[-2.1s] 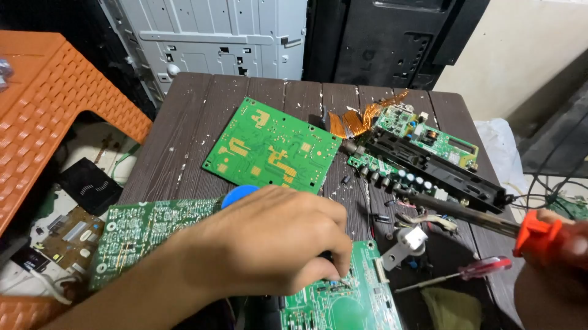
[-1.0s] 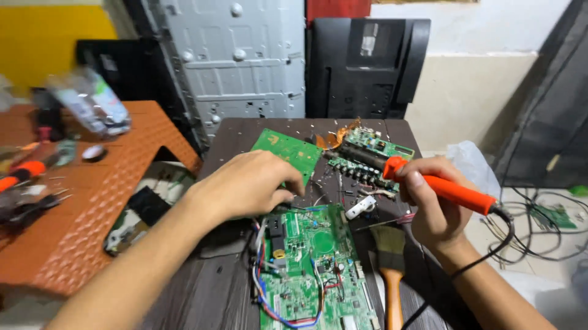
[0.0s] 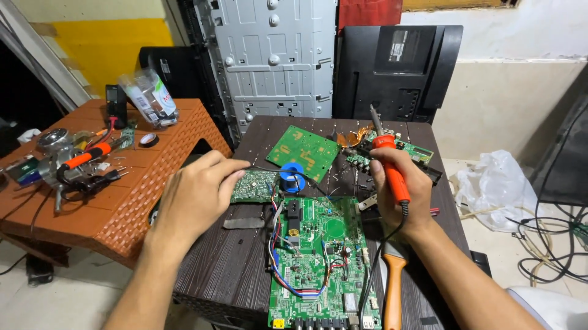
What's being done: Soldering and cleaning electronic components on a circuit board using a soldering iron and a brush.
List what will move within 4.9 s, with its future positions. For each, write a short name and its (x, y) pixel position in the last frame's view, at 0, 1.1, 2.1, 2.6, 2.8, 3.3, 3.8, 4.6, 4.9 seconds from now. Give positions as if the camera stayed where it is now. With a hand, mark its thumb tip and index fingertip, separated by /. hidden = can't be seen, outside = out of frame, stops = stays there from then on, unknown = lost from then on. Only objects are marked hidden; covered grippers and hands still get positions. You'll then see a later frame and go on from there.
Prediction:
orange soldering iron: (388, 158) (403, 156) (431, 147) (424, 160) (428, 158) (396, 219) (400, 232) (370, 231) (367, 231)
large green main circuit board: (320, 262) (320, 262) (320, 262) (320, 262) (320, 262) (317, 258) (317, 265) (317, 292) (319, 300)
small brown and green circuit board: (253, 187) (253, 187) (253, 187) (253, 187) (253, 187) (257, 183) (244, 202) (277, 229) (286, 235)
black power cable: (271, 171) (362, 246) (367, 259) (370, 264) (293, 265) stops
left hand: (242, 173)/(246, 169) (314, 303)/(333, 294) unknown
right hand: (377, 160)/(373, 152) (389, 161)/(390, 149) (417, 151)/(418, 141) (415, 164)/(410, 162) (418, 160)/(415, 158) (355, 265)/(379, 222) (361, 281)/(387, 233) (337, 290)/(360, 231) (333, 289)/(355, 233)

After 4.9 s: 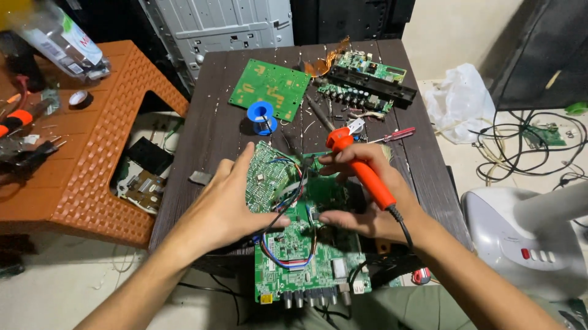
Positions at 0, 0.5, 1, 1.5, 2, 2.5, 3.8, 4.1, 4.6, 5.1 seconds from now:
orange soldering iron: (352, 158) (341, 169) (345, 149) (370, 151) (331, 137) (326, 149) (352, 168) (354, 137) (324, 141) (334, 148)
large green main circuit board: (308, 234) (307, 234) (305, 221) (299, 213) (294, 215) (290, 217) (297, 220) (295, 226) stops
small brown and green circuit board: (266, 179) (264, 170) (211, 149) (216, 179) (205, 170) (215, 179) (225, 185) (245, 195) (250, 219) (276, 238)
left hand: (290, 223)/(249, 142) (284, 219)/(250, 134) (220, 193)/(192, 113) (230, 201)/(210, 150) (240, 196)/(188, 139) (234, 199)/(206, 145) (218, 216)/(245, 174) (237, 254)/(254, 171) (244, 269)/(266, 179) (259, 270)/(271, 195)
right hand: (324, 220)/(340, 162) (325, 247)/(328, 173) (320, 235)/(329, 151) (329, 209)/(355, 152) (312, 203)/(319, 148) (305, 210)/(316, 160) (338, 227)/(345, 182) (318, 185)/(345, 142) (285, 191)/(317, 146) (306, 198)/(332, 152)

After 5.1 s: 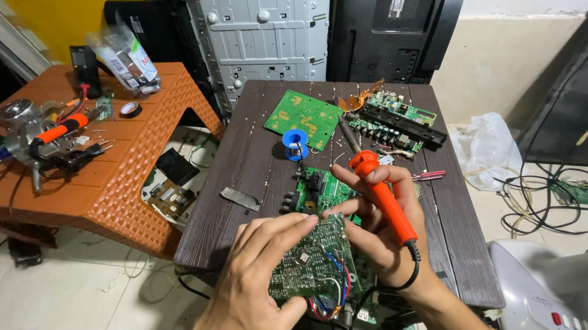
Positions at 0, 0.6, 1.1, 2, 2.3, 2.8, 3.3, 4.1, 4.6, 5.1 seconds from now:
orange soldering iron: (375, 182) (377, 184) (350, 203) (435, 243) (453, 253) (440, 228) (430, 121) (409, 114) (408, 116) (397, 117)
large green main circuit board: (331, 204) (331, 204) (331, 204) (331, 204) (333, 250) (337, 229) (338, 198) (352, 186) (341, 182) (341, 182)
small brown and green circuit board: (312, 261) (318, 262) (239, 200) (255, 193) (264, 205) (282, 188) (306, 151) (328, 174) (318, 158) (314, 145)
left hand: (290, 292)/(312, 219) (291, 290)/(314, 228) (243, 223)/(259, 190) (261, 206)/(270, 189) (302, 248)/(246, 175) (311, 250)/(254, 150) (312, 206)/(302, 114) (335, 202)/(325, 148) (322, 180)/(319, 140) (298, 165)/(318, 127)
right hand: (343, 225)/(372, 184) (349, 232)/(375, 189) (323, 250)/(342, 207) (413, 301)/(432, 261) (423, 300)/(448, 267) (408, 261)/(434, 241) (409, 128)/(426, 119) (396, 119)/(404, 115) (394, 119)/(402, 114) (376, 132)/(390, 121)

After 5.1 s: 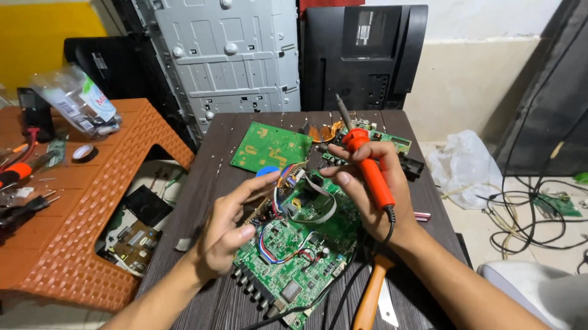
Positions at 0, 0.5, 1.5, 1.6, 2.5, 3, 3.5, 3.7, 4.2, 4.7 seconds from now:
orange soldering iron: (364, 158) (360, 165) (398, 144) (395, 147) (394, 144) (392, 147) (390, 144) (389, 147) (389, 147) (453, 140)
large green main circuit board: (296, 252) (296, 252) (296, 252) (296, 252) (296, 247) (298, 263) (303, 259) (305, 261) (306, 265) (300, 283)
small brown and green circuit board: (273, 197) (283, 208) (313, 217) (312, 221) (314, 212) (318, 221) (323, 228) (323, 229) (326, 226) (316, 235)
left hand: (252, 227)/(278, 173) (253, 206)/(274, 187) (337, 202)/(309, 171) (335, 203)/(304, 173) (333, 221)/(302, 183) (336, 243)/(305, 194) (340, 249)/(304, 219) (340, 231)/(301, 218) (341, 229)/(306, 210) (337, 216)/(301, 187)
right hand: (343, 176)/(358, 162) (338, 189)/(356, 170) (384, 148)/(397, 142) (383, 148)/(395, 142) (382, 149)/(393, 143) (378, 150)/(389, 147) (377, 151)/(389, 146) (376, 151)/(386, 146) (375, 152)/(385, 147) (459, 141)/(448, 141)

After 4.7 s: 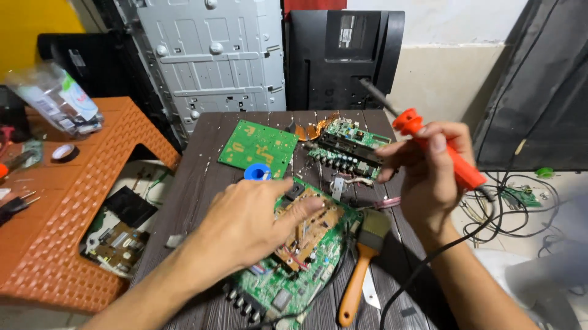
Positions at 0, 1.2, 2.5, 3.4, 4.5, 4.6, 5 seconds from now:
orange soldering iron: (424, 139) (435, 274) stops
large green main circuit board: (289, 270) (265, 279) (278, 280) stops
small brown and green circuit board: (303, 229) (282, 257) (300, 242) (301, 252) (304, 263) (304, 263) (298, 259)
left hand: (322, 209)/(288, 185) outside/(264, 208) (310, 271)/(304, 217) (310, 282)/(302, 229) (316, 294)/(304, 235) (317, 293)/(303, 235) (320, 254)/(301, 203)
right hand: (430, 140)/(420, 140) (411, 294)/(419, 280) (417, 295)/(425, 279) (415, 298)/(425, 281) (430, 296)/(428, 280) stops

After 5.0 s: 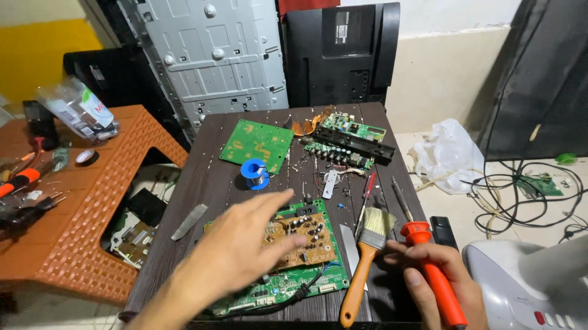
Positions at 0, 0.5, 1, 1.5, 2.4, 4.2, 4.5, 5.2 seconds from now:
left hand: (307, 235)/(293, 191) (315, 176)/(314, 180) (317, 180)/(320, 178) (313, 191)/(318, 188) (299, 204)/(299, 204) outside unknown
right hand: (411, 271)/(411, 258) (411, 272)/(409, 258) (410, 274)/(411, 258) (414, 283)/(417, 265) (425, 282)/(425, 269) (427, 275)/(432, 258) (429, 272)/(432, 256) (422, 269)/(422, 253)

